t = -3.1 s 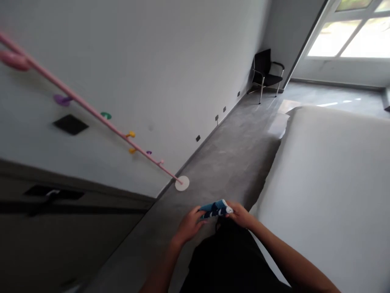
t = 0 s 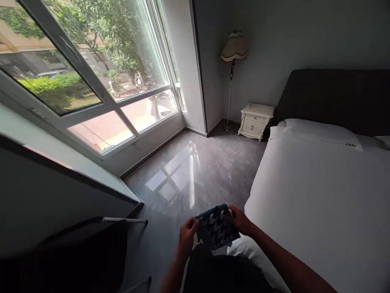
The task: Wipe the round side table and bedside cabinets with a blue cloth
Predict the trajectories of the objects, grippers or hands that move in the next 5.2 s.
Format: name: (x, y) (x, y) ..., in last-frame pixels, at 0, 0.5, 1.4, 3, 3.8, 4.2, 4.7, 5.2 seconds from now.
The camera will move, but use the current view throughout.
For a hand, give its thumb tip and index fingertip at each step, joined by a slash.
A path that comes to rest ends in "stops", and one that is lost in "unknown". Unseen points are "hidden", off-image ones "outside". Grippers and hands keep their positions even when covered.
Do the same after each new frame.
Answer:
blue houndstooth cloth: (216, 225) (215, 157) (241, 125) (266, 111) (266, 108) (265, 108) (261, 107) (263, 103)
left hand: (199, 219)/(200, 219) (205, 146)/(208, 151) (236, 120)/(235, 126) (241, 105)/(241, 108) (240, 107)/(240, 110) stops
right hand: (222, 217)/(221, 212) (224, 152)/(225, 156) (244, 125)/(242, 127) (261, 111)/(263, 111) (263, 108)/(265, 108) (261, 108)/(262, 108) (257, 107)/(259, 108) (260, 102)/(262, 102)

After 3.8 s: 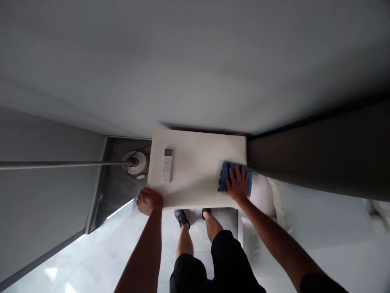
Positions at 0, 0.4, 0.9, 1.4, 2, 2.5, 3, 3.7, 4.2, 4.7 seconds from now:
blue houndstooth cloth: (235, 178) (231, 177) (219, 182) (219, 143) (210, 179) (213, 171) (207, 168) (191, 196) (187, 153) (170, 156)
white remote control: (167, 164) (167, 164) (167, 164) (167, 164) (167, 164) (167, 164) (167, 164) (168, 163) (151, 182) (130, 206)
left hand: (145, 190)/(148, 190) (145, 190)/(148, 190) (145, 190)/(148, 190) (145, 190)/(149, 190) (145, 191)/(149, 191) (145, 191)/(149, 191) (145, 190)/(146, 187) (170, 173)/(164, 158) unknown
right hand: (226, 180)/(228, 169) (221, 178)/(221, 168) (209, 183)/(211, 172) (209, 142)/(213, 133) (200, 183)/(199, 173) (202, 174)/(204, 163) (196, 169)/(197, 158) (181, 198)/(179, 185) (174, 157)/(178, 146) (156, 160)/(160, 149)

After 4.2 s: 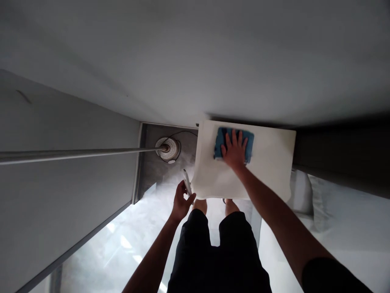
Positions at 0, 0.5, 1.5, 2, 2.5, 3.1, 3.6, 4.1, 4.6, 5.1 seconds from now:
blue houndstooth cloth: (234, 145) (217, 147) (264, 191) (205, 188) (286, 190) (201, 169) (204, 168) (271, 142) (215, 170) (288, 185)
white remote control: (201, 171) (184, 192) (172, 210) (191, 217) (218, 215) (179, 226) (181, 219) (206, 219) (221, 221) (223, 223)
right hand: (221, 149)/(224, 137) (204, 151)/(206, 139) (250, 192)/(255, 182) (199, 199)/(195, 187) (283, 195)/(287, 186) (187, 177)/(186, 164) (192, 170)/(191, 157) (261, 143)/(266, 132) (208, 173)/(209, 160) (275, 182)/(282, 174)

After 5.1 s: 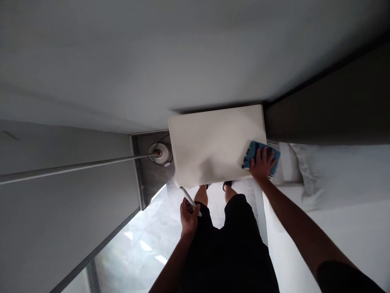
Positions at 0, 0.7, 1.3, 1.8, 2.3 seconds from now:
blue houndstooth cloth: (261, 158) (237, 171) (261, 183) (260, 216) outside
white remote control: (191, 201) (201, 179) (202, 133) (195, 142) (210, 221)
left hand: (198, 203)/(189, 198) (201, 185)/(191, 178) (202, 142)/(190, 134) (197, 153)/(190, 147) outside/(261, 279)
right hand: (249, 158)/(255, 149) (227, 185)/(226, 172) (259, 191)/(263, 178) (264, 216)/(262, 201) outside

